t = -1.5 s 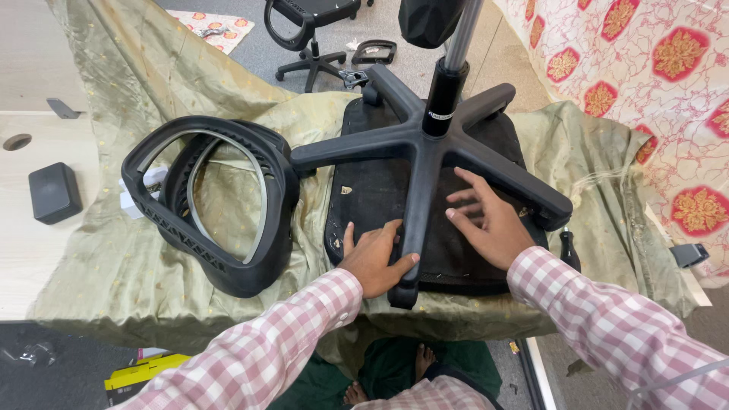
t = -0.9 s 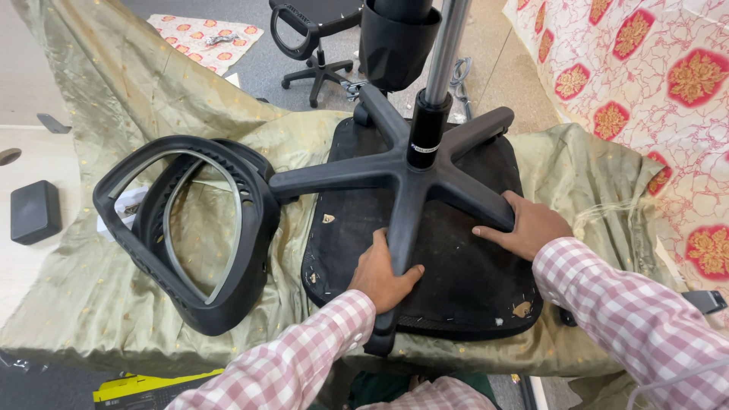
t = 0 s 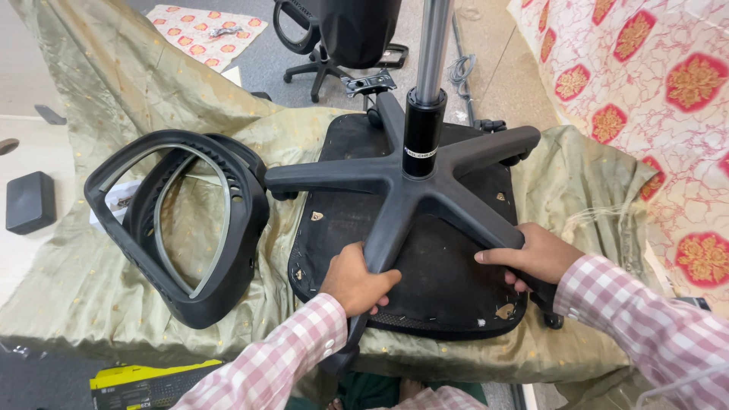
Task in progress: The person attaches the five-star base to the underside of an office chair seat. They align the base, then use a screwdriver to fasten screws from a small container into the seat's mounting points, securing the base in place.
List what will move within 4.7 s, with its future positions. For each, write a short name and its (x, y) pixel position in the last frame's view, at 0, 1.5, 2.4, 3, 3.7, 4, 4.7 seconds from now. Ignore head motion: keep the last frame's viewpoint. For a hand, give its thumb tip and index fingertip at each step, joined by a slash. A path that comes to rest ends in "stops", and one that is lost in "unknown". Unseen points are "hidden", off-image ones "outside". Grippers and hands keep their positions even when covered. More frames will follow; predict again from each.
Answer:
black five-star chair base with gas lift and mounting plate: (423, 137) (454, 101) (447, 97) (461, 49) (568, 14) (540, 57) (498, 78)
left hand: (395, 273)/(381, 267) (390, 263)/(377, 253) (373, 168)/(417, 169) (355, 110)/(388, 109) (424, 118)/(398, 50) (391, 131)/(392, 84) outside
right hand: (477, 257)/(497, 266) (516, 214)/(544, 129) (494, 188)/(495, 142) (477, 165)/(487, 133) outside/(525, 80) (615, 7)/(519, 103) outside/(492, 80)

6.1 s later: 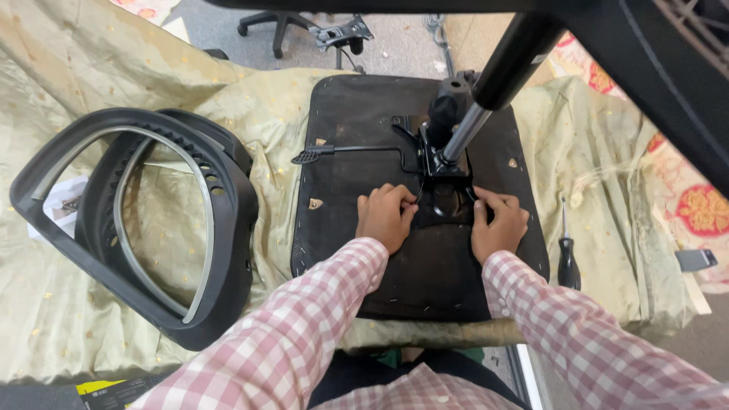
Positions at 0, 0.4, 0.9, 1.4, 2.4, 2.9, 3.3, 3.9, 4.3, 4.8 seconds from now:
black five-star chair base with gas lift and mounting plate: (515, 63) (512, 67) (498, 71) (502, 71) (493, 76) (494, 78) (493, 81) (484, 89) (484, 81) (487, 87)
left hand: (416, 207)/(414, 202) (413, 207)/(411, 206) (407, 202)/(407, 200) (401, 205)/(406, 197) (397, 208)/(406, 201) stops
right hand: (478, 203)/(473, 191) (476, 201)/(472, 191) (471, 197)/(466, 186) (473, 202)/(468, 190) (482, 212)/(478, 199) stops

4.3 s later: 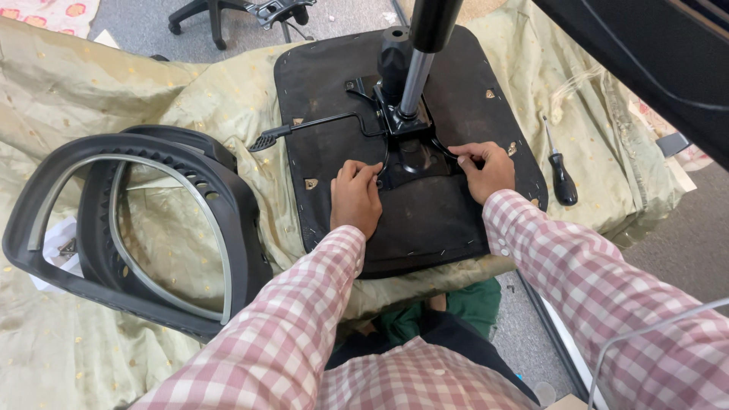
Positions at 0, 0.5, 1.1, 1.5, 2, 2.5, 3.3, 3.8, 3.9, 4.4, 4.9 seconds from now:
black five-star chair base with gas lift and mounting plate: (434, 23) (438, 28) (440, 24) (446, 21) (446, 20) (440, 21) (450, 5) outside outside (451, 6) (455, 4)
black-handled screwdriver: (557, 163) (557, 163) (557, 163) (557, 163) (557, 163) (557, 163) (557, 163) (557, 163) (557, 163) (560, 171) (576, 153)
left hand: (375, 178)/(382, 168) (375, 178)/(381, 169) (374, 178)/(381, 167) (375, 177)/(382, 167) (375, 177)/(381, 167) (373, 176)/(379, 166) (375, 177)/(381, 167) (375, 176)/(382, 164) (376, 176)/(382, 164) (375, 181)/(380, 167) (330, 224)/(335, 212)
right hand: (460, 159)/(454, 147) (461, 162)/(454, 150) (462, 162)/(455, 152) (464, 165)/(457, 155) (461, 181)/(452, 154) (459, 180)/(449, 152) (464, 179)/(457, 153) (463, 178)/(458, 152) (464, 177)/(458, 151) (565, 193)/(583, 175) (591, 168)/(572, 175)

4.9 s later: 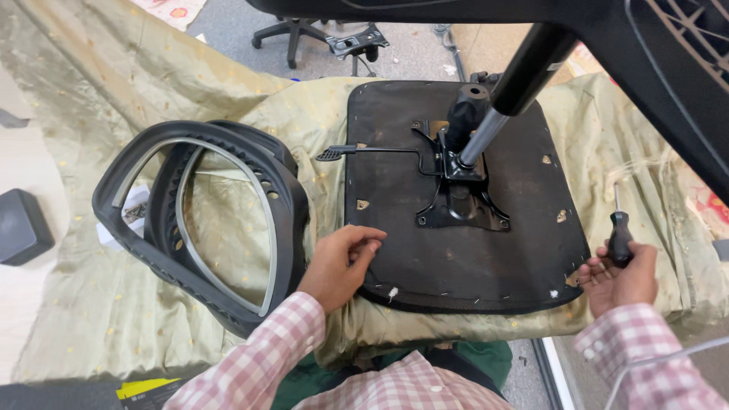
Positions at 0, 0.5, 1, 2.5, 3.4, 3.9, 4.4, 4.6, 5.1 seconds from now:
black-handled screwdriver: (618, 225) (476, 235) (469, 231) (476, 233) (475, 228) (474, 228) (474, 226) (475, 228) (446, 235)
small white container of screws: (128, 216) (128, 216) (117, 225) (318, 198) (369, 226) stops
left hand: (374, 245)/(380, 236) (170, 199)/(172, 194) (123, 249)/(100, 226) (306, 230)/(307, 193) (366, 234)/(358, 215) (370, 222)/(373, 222) (374, 224)/(371, 220) (372, 212)/(366, 208) (351, 199)/(353, 204)
right hand: (632, 243)/(611, 246) (470, 261)/(469, 256) (468, 254)/(467, 256) (472, 257)/(473, 258) (469, 255)/(470, 252) (467, 254)/(468, 252) (466, 254)/(466, 251) (467, 255)/(467, 252) (450, 259)/(456, 256)

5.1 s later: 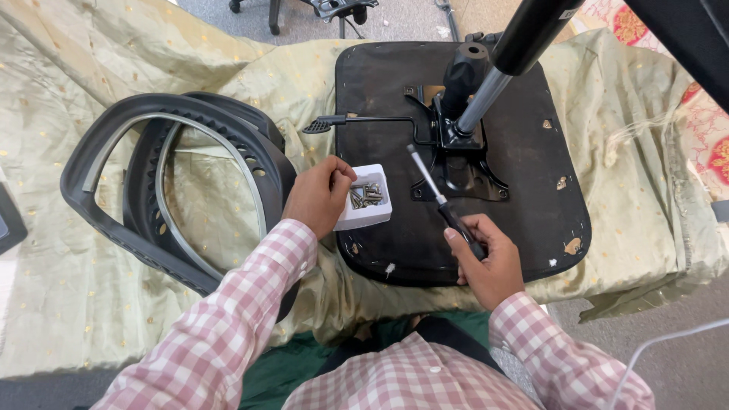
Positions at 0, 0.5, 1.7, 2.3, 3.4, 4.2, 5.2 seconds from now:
black-handled screwdriver: (447, 208) (445, 194) (415, 222) (433, 209) (517, 250) (527, 267) (603, 286)
small white container of screws: (363, 197) (357, 181) (368, 194) (361, 195) stops
small metal screw: hidden hidden hidden (364, 176) (414, 206) (484, 237) (552, 258)
left hand: (344, 174)/(347, 179) (355, 182)/(341, 154) (351, 181)/(347, 174) (337, 164)/(350, 162) (419, 214)/(415, 206) (487, 247)/(483, 233) (549, 252)/(543, 250)
right hand: (450, 234)/(456, 230) (436, 193)/(446, 189) (405, 229)/(416, 209) (463, 212)/(448, 214) (515, 207)/(511, 221) (501, 238)/(490, 241) (566, 266)/(555, 263)

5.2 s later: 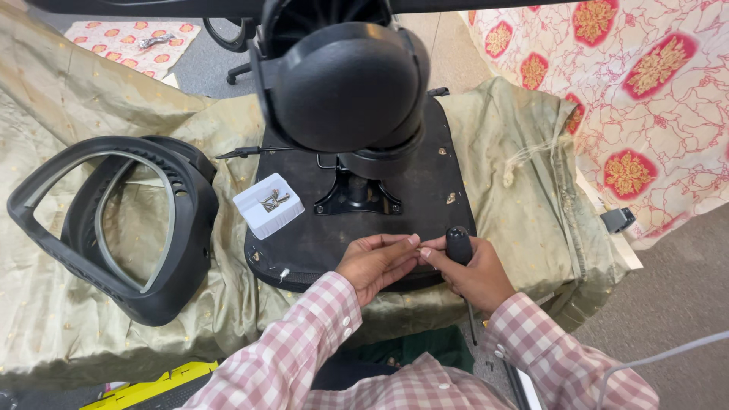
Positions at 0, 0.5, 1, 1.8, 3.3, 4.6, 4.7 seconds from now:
black five-star chair base with gas lift and mounting plate: (359, 80) (359, 80) (380, 21) (356, 69) stops
black-handled screwdriver: (464, 271) (479, 195) (441, 157) (415, 204) (424, 192) (441, 209) (440, 209)
small metal screw: (418, 247) (421, 222) (408, 215) (389, 203) (376, 194) (399, 198) (399, 201)
left hand: (411, 240)/(413, 241) (412, 216)/(407, 212) (413, 203)/(415, 193) (387, 200)/(387, 201) (375, 198)/(371, 195) (398, 198)/(399, 192) (400, 199)/(401, 196)
right hand: (428, 252)/(425, 254) (448, 196)/(465, 146) (389, 178)/(446, 16) (384, 201)/(389, 196) (407, 197)/(410, 189) (407, 196)/(405, 198) (408, 197)/(407, 199)

